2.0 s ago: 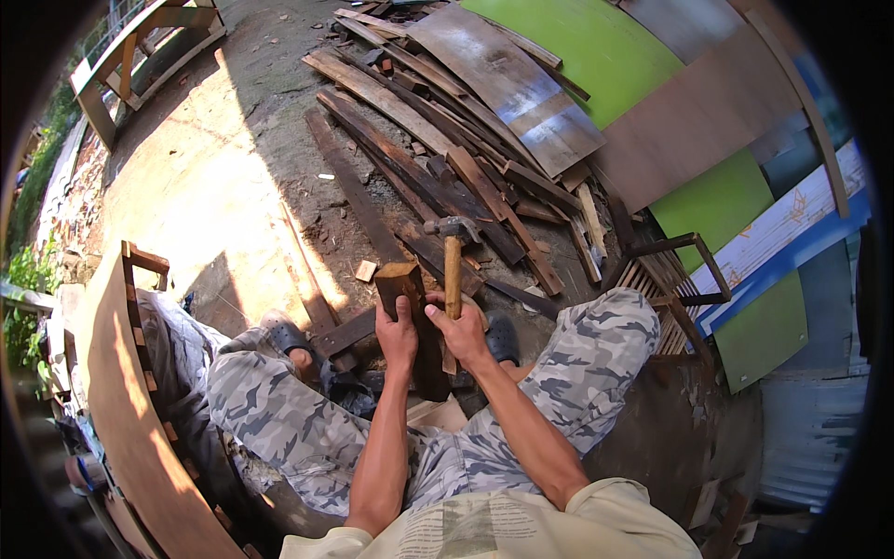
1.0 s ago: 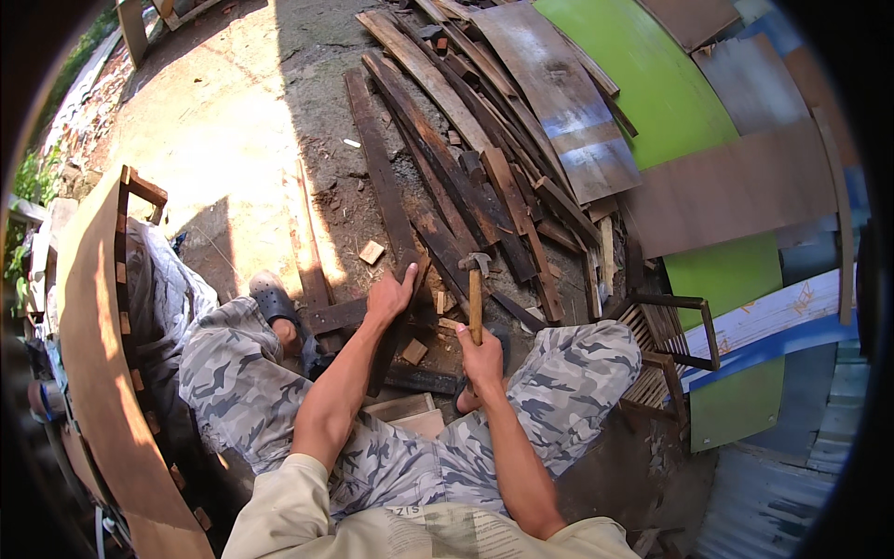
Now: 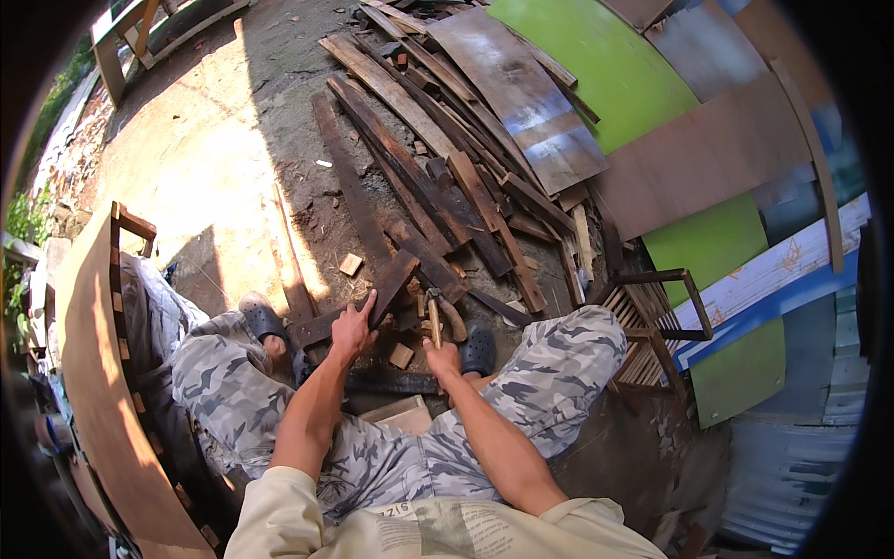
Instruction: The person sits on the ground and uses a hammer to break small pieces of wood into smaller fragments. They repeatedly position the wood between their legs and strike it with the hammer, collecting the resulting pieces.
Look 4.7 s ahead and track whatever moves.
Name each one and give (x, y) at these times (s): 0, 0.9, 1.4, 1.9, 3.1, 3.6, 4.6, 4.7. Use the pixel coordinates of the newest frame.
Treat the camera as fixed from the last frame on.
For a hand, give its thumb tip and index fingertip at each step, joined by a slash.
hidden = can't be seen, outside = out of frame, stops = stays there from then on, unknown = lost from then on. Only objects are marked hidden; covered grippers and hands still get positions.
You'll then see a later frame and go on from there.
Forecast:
short dark wooden plank: (383, 295) (373, 312) (368, 314) (368, 311) (360, 313) (357, 301) (318, 315) (331, 310)
small hammer with tan handle: (434, 319) (433, 295) (417, 306) (424, 316) (406, 291) (420, 290) (401, 305) (399, 304)
left hand: (374, 334)/(371, 292) (370, 354)/(360, 300) (365, 358)/(356, 307) (370, 358)/(353, 304) (368, 357)/(347, 305) (364, 340)/(347, 305) (330, 315)/(324, 278) (334, 298)/(327, 254)
right hand: (423, 339)/(429, 349) (420, 316)/(427, 325) (412, 329)/(423, 335) (420, 335)/(429, 343) (400, 312)/(408, 319) (415, 317)/(424, 324) (396, 329)/(406, 338) (395, 329)/(405, 337)

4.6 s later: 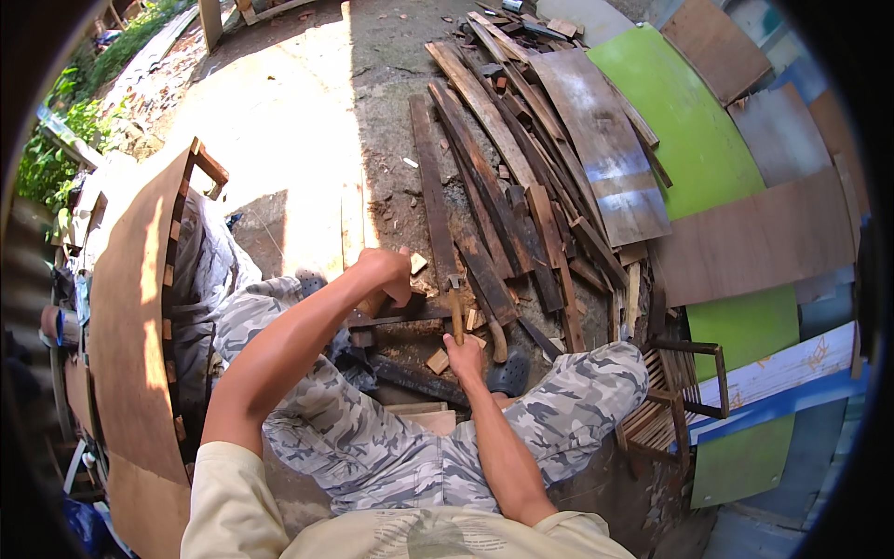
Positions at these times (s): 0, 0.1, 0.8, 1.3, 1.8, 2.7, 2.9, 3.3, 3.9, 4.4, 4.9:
short dark wooden plank: (381, 299) (396, 298) (410, 276) (424, 287) (427, 286) (420, 282) (411, 280) (416, 279) (406, 279) (397, 278) (380, 291)
left hand: (395, 302)/(396, 266) (403, 287)/(407, 245) (422, 274)/(406, 236) (424, 291)/(410, 254) (430, 288)/(418, 250) (419, 281)/(405, 246) (412, 278)/(396, 245) (415, 278)/(398, 245) (403, 274)/(384, 242) (388, 270)/(367, 244) (355, 291)/(341, 273)

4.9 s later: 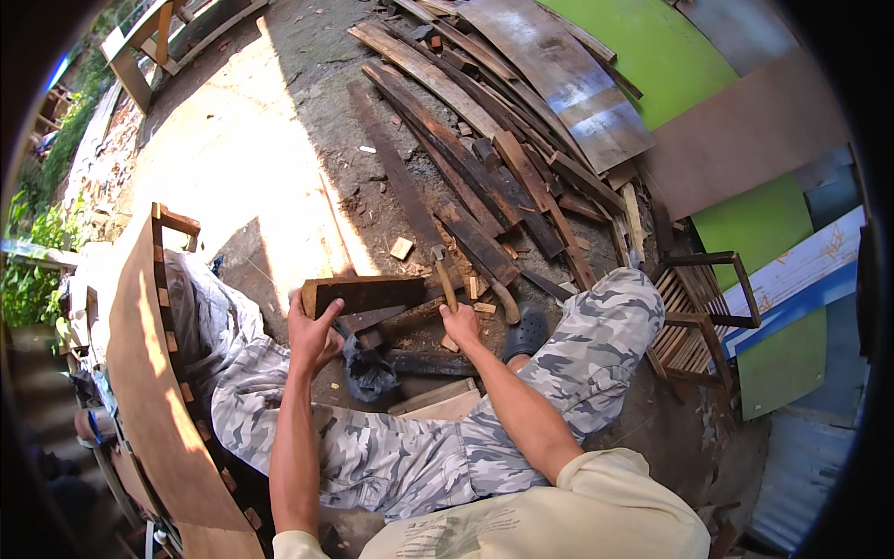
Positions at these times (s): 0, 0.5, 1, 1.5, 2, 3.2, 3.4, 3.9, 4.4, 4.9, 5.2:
short dark wooden plank: (363, 293) (351, 309) (353, 310) (354, 314) (355, 314) (366, 279) (365, 263) (394, 242) (400, 245) (378, 277) (376, 283)
small hammer with tan handle: (446, 282) (436, 292) (434, 291) (434, 292) (436, 293) (556, 254) (602, 312) (607, 274) (599, 234) hidden hidden
left hand: (338, 302)/(320, 288) (314, 324)/(303, 317) (317, 332)/(305, 322) (318, 337)/(304, 327) (325, 338)/(307, 326) (358, 277)/(333, 267) (354, 267)/(328, 257) (356, 252)/(335, 243) (362, 255)/(335, 246) (349, 302)/(328, 281) (345, 316)/(331, 292)
right hand: (440, 304)/(447, 313) (434, 308)/(440, 316) (431, 309)/(439, 315) (429, 310)/(436, 320) (430, 313)/(436, 328) (562, 270)/(575, 280) (607, 318)/(622, 319) (606, 282)/(612, 275) (595, 237)/(601, 233) (587, 241)/(591, 232) (597, 233)/(604, 228)

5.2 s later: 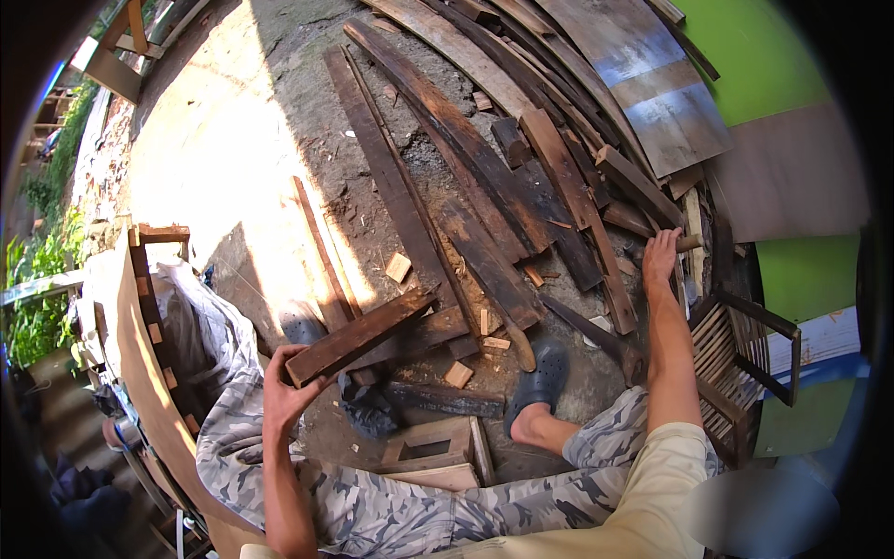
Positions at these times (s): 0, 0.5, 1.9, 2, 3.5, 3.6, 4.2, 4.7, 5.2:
short dark wooden plank: (360, 337) (376, 349) (420, 332) (416, 332) (405, 350) (416, 333) (442, 311) (435, 320) (434, 328)
large claw hammer with pale handle: (670, 246) (666, 275) (565, 403) (561, 397) (575, 418) (579, 410) (594, 396) (566, 368) (528, 351)
left hand: (323, 383)/(306, 352) (356, 374)/(348, 362) (388, 371)/(381, 335) (391, 372)/(376, 333) (364, 369)/(395, 380) (408, 379)/(403, 356) (404, 342)/(400, 312) (429, 340)/(421, 307) (426, 344)/(421, 322)
right hand: (650, 249)/(658, 242) (657, 275)/(661, 272) (556, 387)/(571, 382) (554, 384)/(569, 380) (548, 382)/(566, 364) (549, 378)/(568, 359) (572, 375)/(579, 370) (568, 345)/(561, 348) (530, 348)/(530, 348)

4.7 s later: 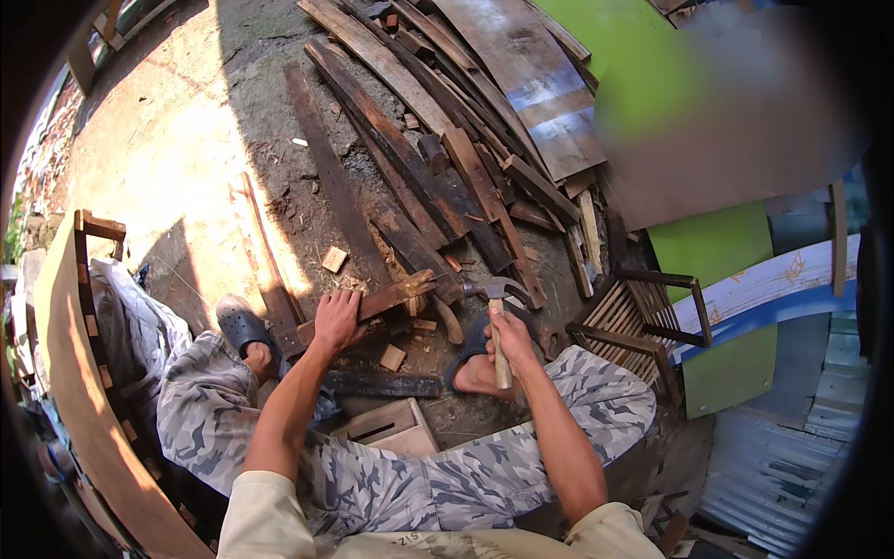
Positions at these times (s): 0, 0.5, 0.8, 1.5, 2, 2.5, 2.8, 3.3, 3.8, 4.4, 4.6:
large claw hammer with pale handle: (497, 319) (467, 314) (511, 291) (513, 284) (502, 283) (495, 295) (487, 298) (515, 285) (466, 293) (492, 253) (504, 253)
left hand: (365, 326)/(357, 294) (362, 330)/(357, 308) (365, 327)/(360, 308) (360, 323)/(357, 307) (359, 322)/(358, 309) (357, 320)/(356, 308) (356, 321)/(355, 309) (358, 321)/(355, 306) (356, 316)/(355, 309) stops
right hand: (494, 308)/(487, 315) (461, 313)/(460, 317) (509, 281)/(503, 289) (513, 272)/(506, 274) (496, 275)/(490, 279) (488, 293)/(486, 293) (477, 297)/(478, 301) (515, 267)/(510, 273) (459, 293)/(460, 286) (486, 258)/(485, 245) (489, 262)/(490, 251)

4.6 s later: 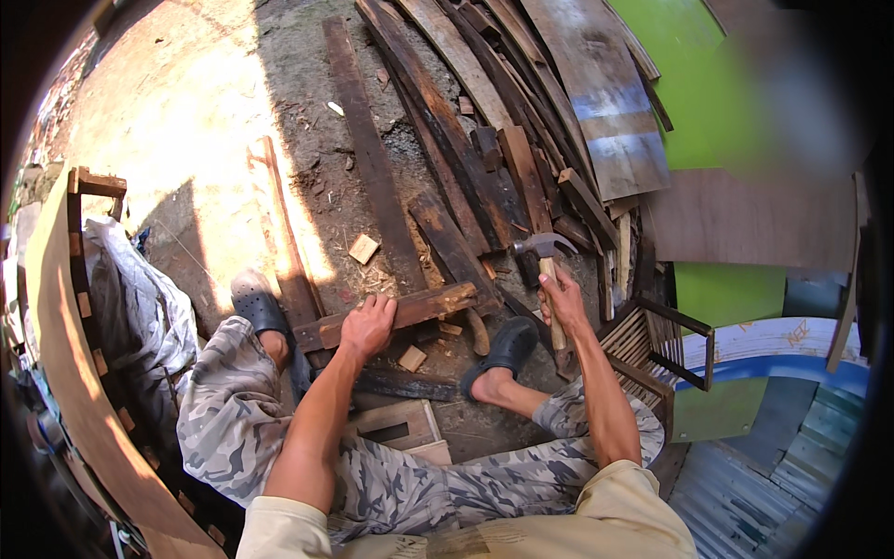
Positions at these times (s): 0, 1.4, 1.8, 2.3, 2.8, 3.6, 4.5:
large claw hammer with pale handle: (549, 275) (491, 278) (496, 274) (517, 300) (521, 321) (532, 316) (525, 332)
right hand: (535, 284)/(534, 268) (503, 304)/(495, 260) (503, 298)/(502, 259) (516, 314)/(524, 281) (519, 320)/(516, 307) (528, 317)/(528, 301) (518, 331)/(526, 313)

